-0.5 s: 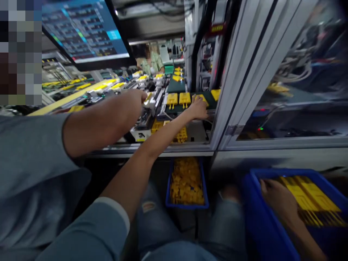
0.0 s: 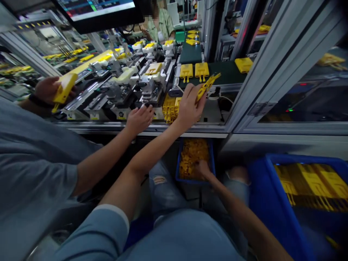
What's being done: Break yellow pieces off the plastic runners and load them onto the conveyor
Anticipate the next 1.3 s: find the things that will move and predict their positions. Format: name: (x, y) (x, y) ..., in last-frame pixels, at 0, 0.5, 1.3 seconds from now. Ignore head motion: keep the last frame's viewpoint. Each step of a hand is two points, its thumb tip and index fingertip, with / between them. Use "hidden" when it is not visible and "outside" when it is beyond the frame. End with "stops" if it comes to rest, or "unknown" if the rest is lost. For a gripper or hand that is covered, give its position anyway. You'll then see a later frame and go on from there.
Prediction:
yellow plastic tag with prongs: (204, 88) (188, 187) (201, 204)
left hand: (205, 96)/(204, 88) (189, 169)/(190, 170) (201, 181)/(203, 188)
right hand: (195, 164)/(196, 165) (199, 162)/(201, 165) (205, 186)/(204, 185)

